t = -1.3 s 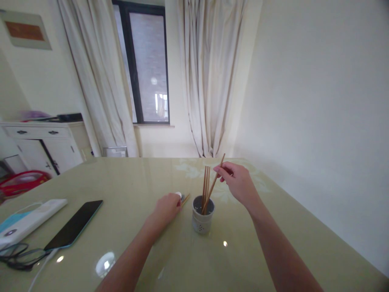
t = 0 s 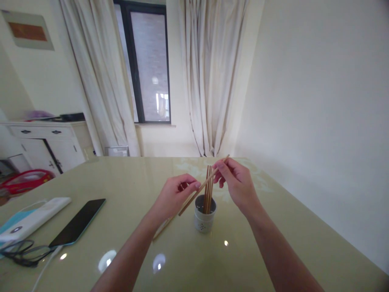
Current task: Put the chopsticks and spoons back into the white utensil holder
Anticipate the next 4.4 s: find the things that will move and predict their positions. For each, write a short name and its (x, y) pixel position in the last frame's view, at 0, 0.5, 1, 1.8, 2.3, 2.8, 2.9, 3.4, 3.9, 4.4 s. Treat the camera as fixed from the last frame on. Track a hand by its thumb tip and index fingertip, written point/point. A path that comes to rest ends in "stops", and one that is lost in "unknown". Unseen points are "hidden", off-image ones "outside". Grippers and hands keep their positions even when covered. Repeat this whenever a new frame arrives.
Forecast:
wooden chopstick: (204, 185) (215, 188) (213, 192) hidden hidden hidden hidden hidden hidden hidden
wooden chopstick: (168, 222) (181, 207) (181, 192) (210, 184) hidden hidden hidden hidden hidden hidden
white ceramic spoon: (178, 198) (178, 198) (178, 198) (178, 198) (177, 201) (185, 184) (194, 185) (206, 198) (209, 208) (210, 208)
metal spoon with oval bowl: hidden hidden (165, 218) hidden hidden hidden hidden (176, 198) (179, 186) (207, 179)
left hand: (198, 185)/(197, 190) (178, 208)/(177, 209) (185, 183)/(184, 188) (176, 195)/(174, 190) (174, 199)/(174, 199) (188, 180)/(185, 183) (195, 181)/(193, 183) (174, 200)/(173, 199) (181, 184)/(179, 186) (187, 191)/(187, 192)
right hand: (218, 161)/(214, 169) (217, 171)/(217, 176) (213, 170)/(216, 167) (210, 170)/(209, 169) (207, 176)/(204, 178) (202, 174)/(201, 171) (199, 178)/(197, 176) (207, 182)/(205, 187) (205, 190)/(201, 193) (217, 166)/(214, 169)

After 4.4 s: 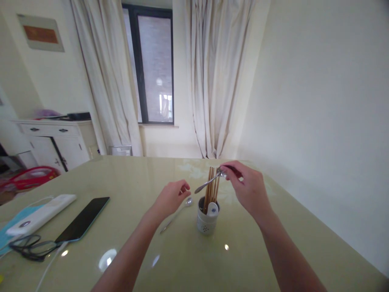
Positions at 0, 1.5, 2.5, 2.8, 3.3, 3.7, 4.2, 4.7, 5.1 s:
white utensil holder: (207, 217) (207, 216) (210, 217) (213, 211) (244, 203) (247, 204) (247, 204) (247, 204) (245, 200)
bunch of wooden chopsticks: (211, 189) (211, 189) (210, 188) (214, 185) (248, 178) stops
white ceramic spoon: (213, 210) (213, 210) (215, 209) (218, 206) (250, 197) stops
metal spoon with oval bowl: (211, 180) (206, 195) (206, 196) (208, 193) (241, 183) stops
long thin metal spoon: (177, 214) (221, 186) (219, 192) (222, 190) (255, 184) (261, 186) stops
left hand: (190, 192)/(190, 193) (210, 227)/(211, 204) (204, 230)/(204, 216) (203, 231)/(205, 212) (201, 224)/(204, 223) (203, 224)/(199, 231) (201, 239)/(205, 239) (204, 223)/(198, 236) (189, 210)/(193, 212)
right hand: (221, 168)/(218, 170) (222, 169)/(220, 178) (211, 216)/(220, 192) (207, 216)/(216, 196) (237, 200)/(247, 191) (241, 197)/(261, 186) (194, 241)/(189, 223) (219, 211)/(216, 201) (237, 197)/(254, 192)

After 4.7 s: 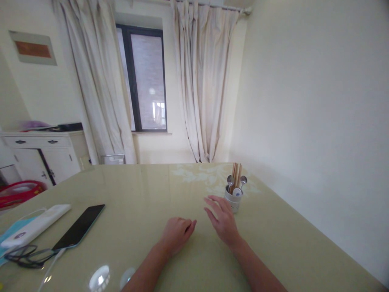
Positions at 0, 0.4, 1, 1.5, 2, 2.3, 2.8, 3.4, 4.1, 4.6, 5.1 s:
white utensil holder: (232, 200) (233, 198) (188, 201) (174, 204) (176, 211) (186, 221) (196, 227) (190, 232) stops
bunch of wooden chopsticks: (235, 178) (236, 178) (188, 179) (175, 180) (178, 185) (188, 191) (197, 198) (198, 198) (188, 199) stops
white ceramic spoon: (237, 193) (238, 193) (191, 194) (177, 195) (180, 202) (190, 213) (200, 221) (191, 217) stops
metal spoon with oval bowl: (230, 182) (230, 183) (183, 186) (169, 187) (173, 192) (181, 200) (190, 207) (182, 208) stops
long thin metal spoon: (243, 183) (243, 183) (194, 183) (181, 183) (185, 189) (195, 196) (205, 202) (197, 200) stops
left hand: (196, 222)/(191, 235) (182, 211)/(186, 213) (189, 209)/(180, 195) (180, 206)/(175, 196) (182, 214)/(178, 200) (192, 229)/(189, 207) (202, 244)/(200, 209) (187, 205)/(187, 196) (191, 207)/(194, 199) (191, 179)/(192, 186) (191, 179)/(192, 185)
right hand: (208, 208)/(206, 200) (225, 195)/(240, 191) (182, 206)/(190, 197) (190, 212)/(194, 199) (198, 200)/(196, 212) (203, 197)/(197, 207) (209, 195)/(203, 207) (219, 195)/(207, 204) (197, 213)/(191, 200) (195, 210)/(189, 205) (195, 211)/(191, 203)

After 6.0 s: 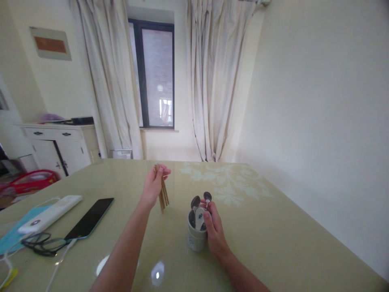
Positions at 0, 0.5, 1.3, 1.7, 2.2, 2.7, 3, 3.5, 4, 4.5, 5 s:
bunch of wooden chopsticks: (162, 191) (170, 181) (170, 182) (171, 199) (171, 204) (172, 207) (173, 207) (169, 209) (170, 204) (177, 192) (177, 192)
long thin metal spoon: (207, 200) (207, 200) (207, 200) (207, 200) (207, 200) (207, 200) (207, 200) (207, 200) (207, 200) (203, 208) (203, 197)
left hand: (163, 165)/(164, 169) (175, 182)/(175, 184) (176, 186)/(175, 190) (177, 203)/(174, 204) (173, 208)/(169, 209) (172, 205)/(170, 207) (171, 202)/(168, 204) (171, 202)/(170, 200) (179, 204)/(175, 192) (181, 205)/(177, 192) (182, 205)/(179, 192)
right hand: (205, 212)/(200, 202) (205, 211)/(200, 203) (205, 211)/(199, 203) (205, 210)/(199, 203) (205, 211)/(198, 204) (205, 211)/(198, 205) (204, 210)/(198, 205) (204, 210)/(198, 205) (204, 211)/(198, 206) (203, 192)/(202, 198) (201, 178)/(203, 186)

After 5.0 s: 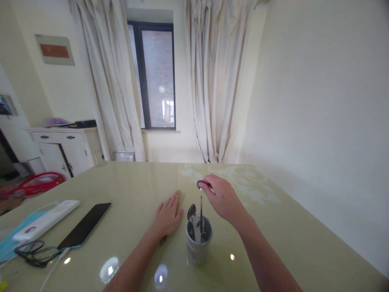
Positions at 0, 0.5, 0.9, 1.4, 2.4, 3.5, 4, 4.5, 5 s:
metal spoon with oval bowl: (191, 217) (191, 217) (191, 217) (191, 217) (191, 215) (190, 199) (173, 199) (154, 213) (151, 217)
long thin metal spoon: (201, 206) (216, 203) (216, 206) (218, 205) (155, 197) (157, 215) stops
left hand: (182, 210)/(179, 196) (181, 212)/(180, 198) (182, 213)/(180, 200) (183, 213)/(181, 201) (166, 190)/(163, 197) (168, 191)/(168, 196) (187, 187)/(186, 190) (161, 198)/(160, 199) (164, 192)/(166, 193)
right hand: (200, 183)/(203, 192) (211, 177)/(212, 187) (209, 178)/(210, 188) (210, 174)/(210, 184) (191, 218)/(188, 211) (204, 181)/(200, 182) (197, 190)/(194, 189) (199, 218)/(198, 216) (204, 215)/(202, 218)

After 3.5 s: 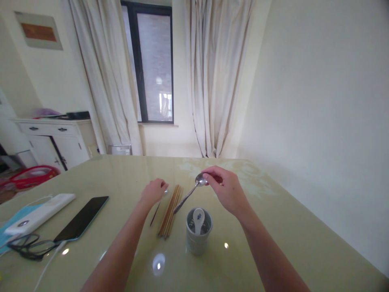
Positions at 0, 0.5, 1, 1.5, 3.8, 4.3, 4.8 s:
white utensil holder: (198, 232) (198, 232) (198, 232) (198, 232) (198, 232) (195, 229) (198, 216)
bunch of wooden chopsticks: (170, 212) (170, 212) (170, 212) (170, 212) (170, 212) (171, 212) (177, 205)
white ceramic spoon: (199, 219) (199, 219) (198, 220) (199, 219) (167, 196) stops
metal spoon with oval bowl: (191, 192) (173, 192) (153, 206) (150, 209) (157, 212) hidden hidden
left hand: (167, 184)/(166, 189) (186, 180)/(186, 183) (160, 191)/(159, 192) (163, 186)/(164, 187) (168, 192)/(165, 194) (177, 192)/(177, 194) (179, 200)/(179, 199)
right hand: (205, 174)/(200, 175) (197, 183)/(194, 182) (198, 211)/(197, 209) (203, 208)/(201, 210) (184, 289)/(176, 278) (193, 238)/(199, 217) (192, 215)/(201, 201)

